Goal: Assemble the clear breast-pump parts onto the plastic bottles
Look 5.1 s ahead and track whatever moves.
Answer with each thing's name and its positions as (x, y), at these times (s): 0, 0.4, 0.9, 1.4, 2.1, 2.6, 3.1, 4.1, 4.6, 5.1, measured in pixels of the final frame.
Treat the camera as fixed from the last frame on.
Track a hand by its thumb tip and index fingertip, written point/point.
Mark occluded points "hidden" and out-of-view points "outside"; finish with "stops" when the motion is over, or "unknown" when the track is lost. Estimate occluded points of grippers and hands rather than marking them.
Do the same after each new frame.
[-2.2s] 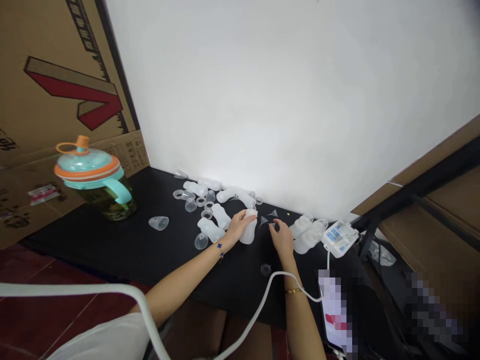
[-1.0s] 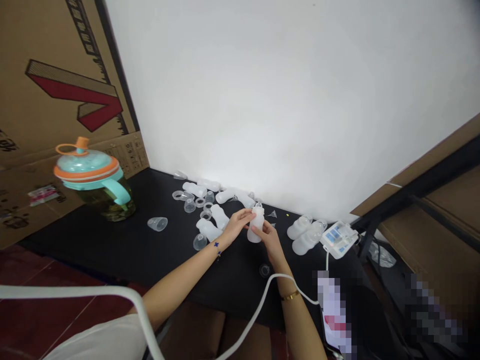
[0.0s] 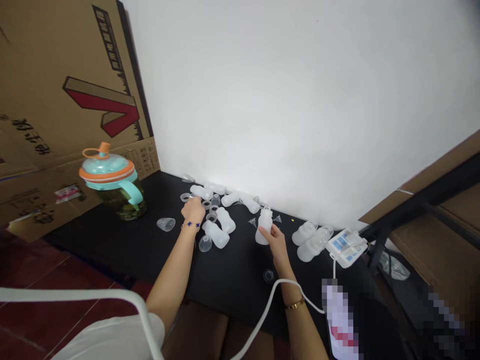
clear dome bottle cap: (209, 198) (214, 194) (237, 205) (239, 205) (241, 209) (246, 212) (247, 213) (247, 213) (249, 213) (251, 211)
left hand: (199, 207)/(201, 202) (221, 192)/(215, 188) (237, 196)/(235, 204) (240, 201)/(236, 198) (241, 199)/(240, 201) (248, 207)/(245, 204) (247, 207)/(245, 203) (249, 209)/(246, 205) (250, 211)/(249, 202) (250, 221)/(253, 201)

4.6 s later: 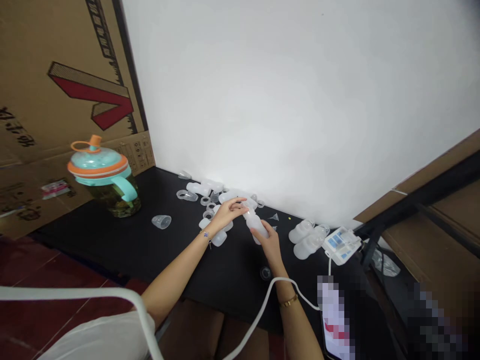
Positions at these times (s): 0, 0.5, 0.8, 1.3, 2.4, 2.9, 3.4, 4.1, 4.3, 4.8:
left hand: (249, 209)/(248, 200) (248, 219)/(251, 199) stops

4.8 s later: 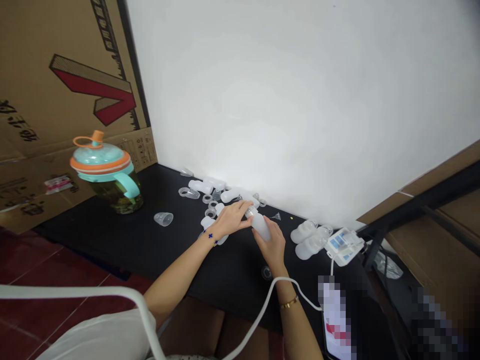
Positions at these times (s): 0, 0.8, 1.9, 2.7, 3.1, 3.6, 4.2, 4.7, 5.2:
frosted plastic baby bottle: (260, 225) (261, 228) (268, 223) (285, 224) (295, 224) (290, 226) (289, 229) stops
clear dome bottle cap: (251, 212) (256, 210) (271, 206) (295, 217) hidden hidden hidden hidden hidden
left hand: (251, 216)/(255, 205) (249, 217)/(257, 199) (259, 226)/(266, 210) (259, 231)/(271, 217) (258, 230)/(270, 216) (259, 231)/(270, 217) (266, 243)/(270, 227) (271, 276)/(276, 266) (270, 276)/(269, 272)
right hand: (257, 229)/(262, 217) (263, 223)/(257, 227) (267, 224)/(268, 216) (276, 221)/(292, 214) (288, 220)/(301, 214) (284, 221)/(300, 215) (289, 225)/(297, 213) stops

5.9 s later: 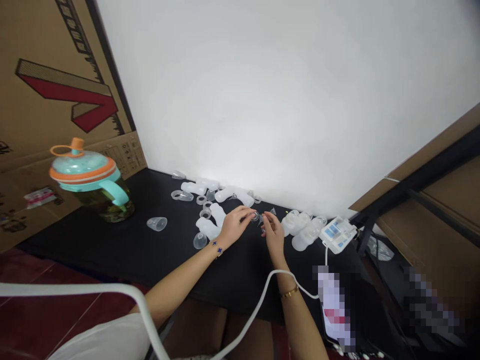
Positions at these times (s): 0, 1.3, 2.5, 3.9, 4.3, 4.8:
translucent screw collar ring: (208, 205) (208, 205) (208, 205) (248, 211) (249, 210) (252, 214)
left hand: (253, 214)/(257, 212) (256, 220)/(258, 211) (210, 204)/(210, 207) (251, 216)/(253, 204) (253, 216)/(253, 204) (255, 219)/(255, 208)
right hand: (264, 217)/(264, 212) (258, 220)/(253, 218) (259, 220)/(255, 218) (261, 220)/(260, 216) (261, 219)/(261, 215) (261, 221)/(265, 214)

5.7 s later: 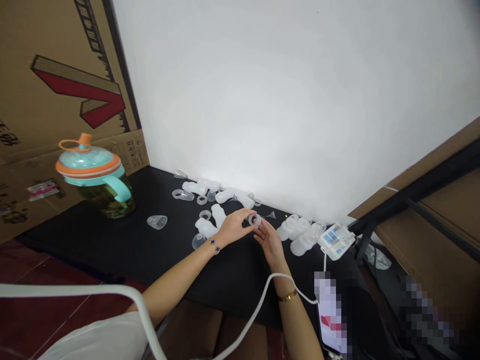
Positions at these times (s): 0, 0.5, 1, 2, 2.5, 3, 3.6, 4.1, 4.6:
right hand: (262, 221)/(260, 219) (260, 221)/(257, 218) (260, 221)/(256, 219) (259, 221)/(253, 221) (254, 225)/(254, 220) stops

